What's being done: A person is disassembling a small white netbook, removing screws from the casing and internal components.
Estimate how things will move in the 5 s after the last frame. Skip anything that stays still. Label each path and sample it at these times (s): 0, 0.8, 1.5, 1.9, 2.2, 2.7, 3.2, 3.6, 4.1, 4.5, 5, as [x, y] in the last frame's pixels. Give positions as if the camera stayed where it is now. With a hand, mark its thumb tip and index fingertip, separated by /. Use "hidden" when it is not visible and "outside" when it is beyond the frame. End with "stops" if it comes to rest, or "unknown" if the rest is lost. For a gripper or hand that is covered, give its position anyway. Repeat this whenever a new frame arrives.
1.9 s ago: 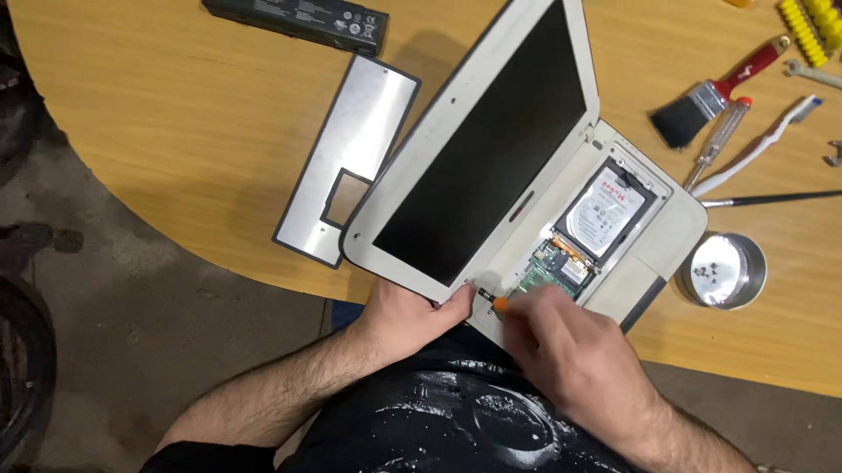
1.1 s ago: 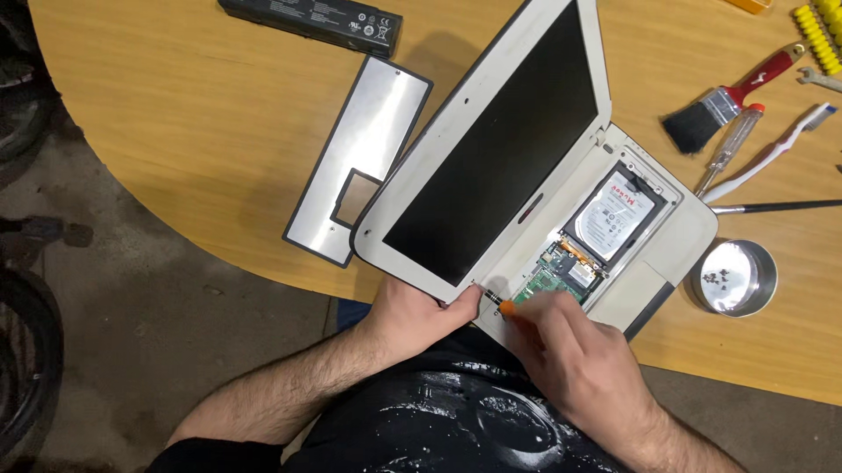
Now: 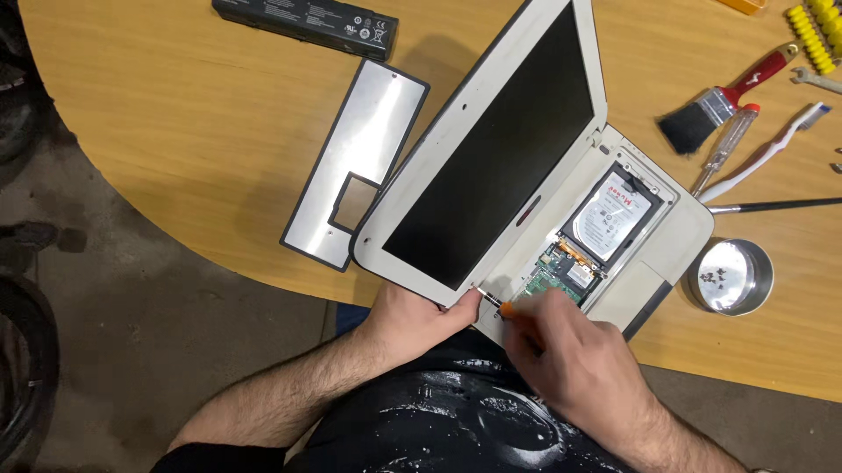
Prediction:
white netbook: [533, 201] [530, 194] [516, 183] [537, 187] [537, 188] [542, 189] [553, 187] [555, 187] [534, 185] stops
orange-red precision screwdriver: [509, 311] [516, 316] [539, 312] [607, 355] [676, 377] [811, 349] [808, 341] [803, 336] [804, 342] [809, 351] [665, 275]
left hand: [474, 294]/[457, 273] [475, 292]/[459, 276] [463, 276]/[383, 233] [514, 381]/[499, 376] [635, 349]/[643, 348] [661, 343]/[679, 312] [673, 345]/[684, 319] [668, 355]/[670, 331] [636, 354]/[651, 335] [634, 333]/[640, 311] [597, 305]/[598, 265]
right hand: [504, 332]/[520, 308] [502, 333]/[514, 309] [528, 320]/[533, 297] [599, 353]/[603, 349] [654, 374]/[668, 366] [800, 330]/[810, 338] [797, 321]/[815, 332] [796, 319]/[813, 327] [796, 322]/[813, 332] [816, 344]/[819, 347] [678, 267]/[666, 263]

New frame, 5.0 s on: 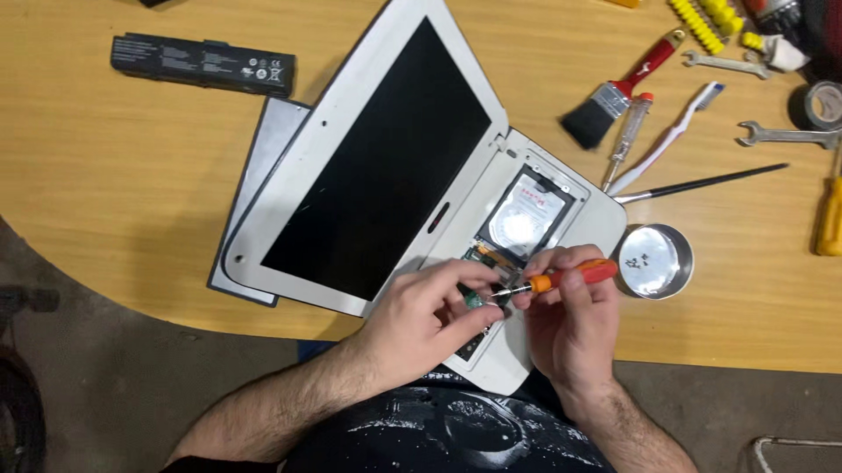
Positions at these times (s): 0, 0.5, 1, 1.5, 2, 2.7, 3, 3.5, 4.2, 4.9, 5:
white netbook: [424, 208] [427, 207] [427, 207] [427, 207] [427, 207] [374, 235] [351, 231] [347, 217] [340, 205] [351, 207] [350, 207]
orange-red precision screwdriver: [558, 279] [558, 282] [552, 285] [552, 285] [551, 286] [548, 278] [550, 280] [372, 292] [326, 300] [312, 291] [314, 283]
left hand: [498, 316]/[495, 277] [487, 301]/[485, 291] [483, 301]/[480, 293] [477, 297]/[476, 293] [479, 298]/[472, 294] [358, 379]/[350, 361] [244, 311]/[211, 283] [281, 272]/[261, 186] [264, 277]/[263, 192] [279, 270]/[262, 189] [278, 269]/[262, 192]
right hand: [567, 271]/[560, 266] [563, 277]/[562, 271] [553, 279]/[555, 273] [552, 277]/[558, 272] [548, 281]/[557, 275] [549, 275]/[548, 266] [546, 270]/[550, 268] [362, 302]/[376, 284] [311, 309]/[327, 294] [297, 307]/[322, 299] [298, 305]/[318, 297]

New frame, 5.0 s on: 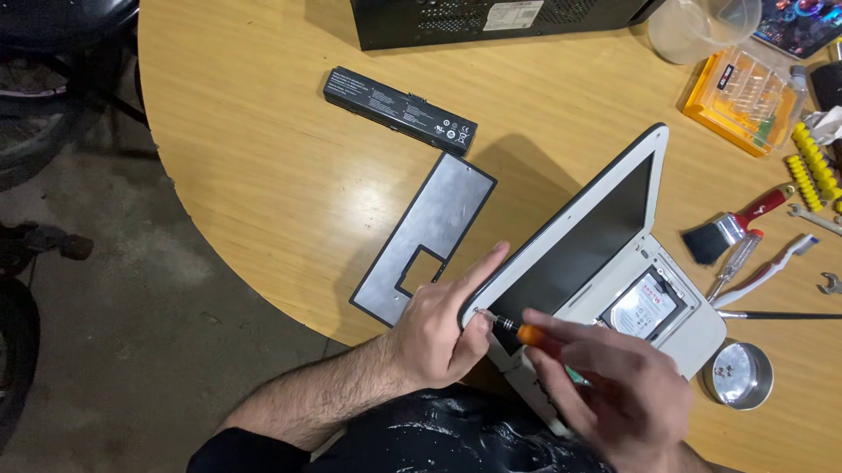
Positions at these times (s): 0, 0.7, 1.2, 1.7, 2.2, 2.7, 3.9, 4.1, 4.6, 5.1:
orange-red precision screwdriver: [550, 346] [546, 355] [543, 361] stops
left hand: [483, 316]/[495, 251] [484, 328]/[495, 259] [471, 313]/[490, 250] [479, 318]/[490, 256] [481, 314]/[491, 254] [477, 335]/[484, 265] stops
right hand: [525, 359]/[559, 361] [561, 369]/[567, 357] [537, 400]/[562, 339] [568, 402]/[569, 369] [549, 405]/[572, 356] [559, 396]/[545, 353] [562, 398]/[578, 355] [549, 427]/[551, 345] [572, 394]/[574, 366] [571, 407]/[579, 375]

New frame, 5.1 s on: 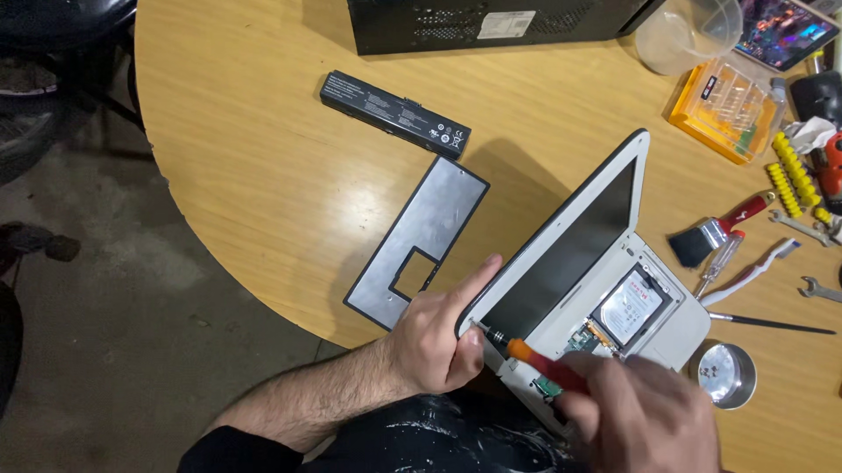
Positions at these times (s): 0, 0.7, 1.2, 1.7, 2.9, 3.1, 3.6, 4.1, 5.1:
white netbook: [579, 286] [576, 286] [578, 289] [586, 290] [594, 291] [581, 287] [614, 308] [633, 313] [604, 283]
orange-red precision screwdriver: [539, 363] [534, 351] [651, 374] [653, 371] [702, 446] outside [830, 429] outside [836, 436]
left hand: [476, 331]/[483, 266] [469, 330]/[477, 258] [484, 342]/[456, 352] [551, 426]/[509, 427] outside/[602, 440] [515, 434]/[571, 430] [769, 436]/[782, 424] outside [771, 455]/[789, 435]
right hand: [565, 403]/[572, 374] [548, 371]/[562, 341] [683, 387]/[673, 376] [674, 397]/[655, 366] [717, 466]/[686, 443] [696, 440]/[729, 462] [772, 381]/[805, 415] [815, 363]/[839, 397] outside

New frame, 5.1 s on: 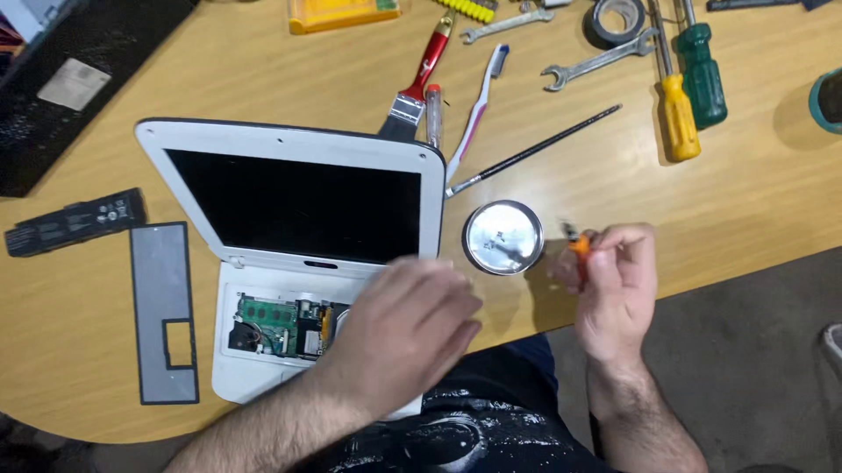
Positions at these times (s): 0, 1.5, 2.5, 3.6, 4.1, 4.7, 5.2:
orange-red precision screwdriver: [580, 250] [564, 238] [448, 219] [433, 206] [430, 177] [408, 156] [407, 150]
left hand: [482, 330]/[478, 302] [479, 301]/[462, 303] [356, 246]/[361, 241] [336, 245]/[321, 242] [320, 124]/[315, 63] [325, 102]/[317, 65] [321, 103]/[318, 64]
right hand: [600, 249]/[599, 253] [557, 233]/[568, 227] [464, 204]/[462, 194] [430, 206]/[447, 191] [408, 175]/[438, 163] [394, 152]/[418, 145] [395, 146]/[417, 141]

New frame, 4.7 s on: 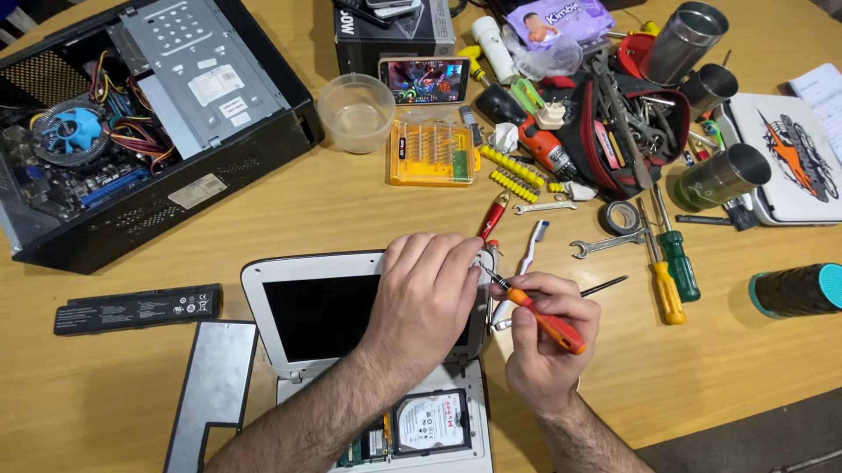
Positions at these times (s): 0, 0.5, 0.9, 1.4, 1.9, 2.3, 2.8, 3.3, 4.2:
orange-red precision screwdriver: [537, 313] [535, 308] [529, 311] [514, 323] [506, 322] [506, 318] [493, 318] [493, 320] [500, 324]
left hand: [476, 264]/[480, 241] [477, 265]/[483, 242] [478, 258]/[483, 246] [466, 269]/[481, 259] stops
right hand: [527, 308]/[544, 306] [526, 303]/[543, 302] [517, 306]/[534, 306] [527, 355]/[523, 328] [527, 383]/[510, 331] [503, 362]/[519, 349] [493, 364]/[492, 360] [473, 362]/[510, 363] [504, 378]/[520, 354]

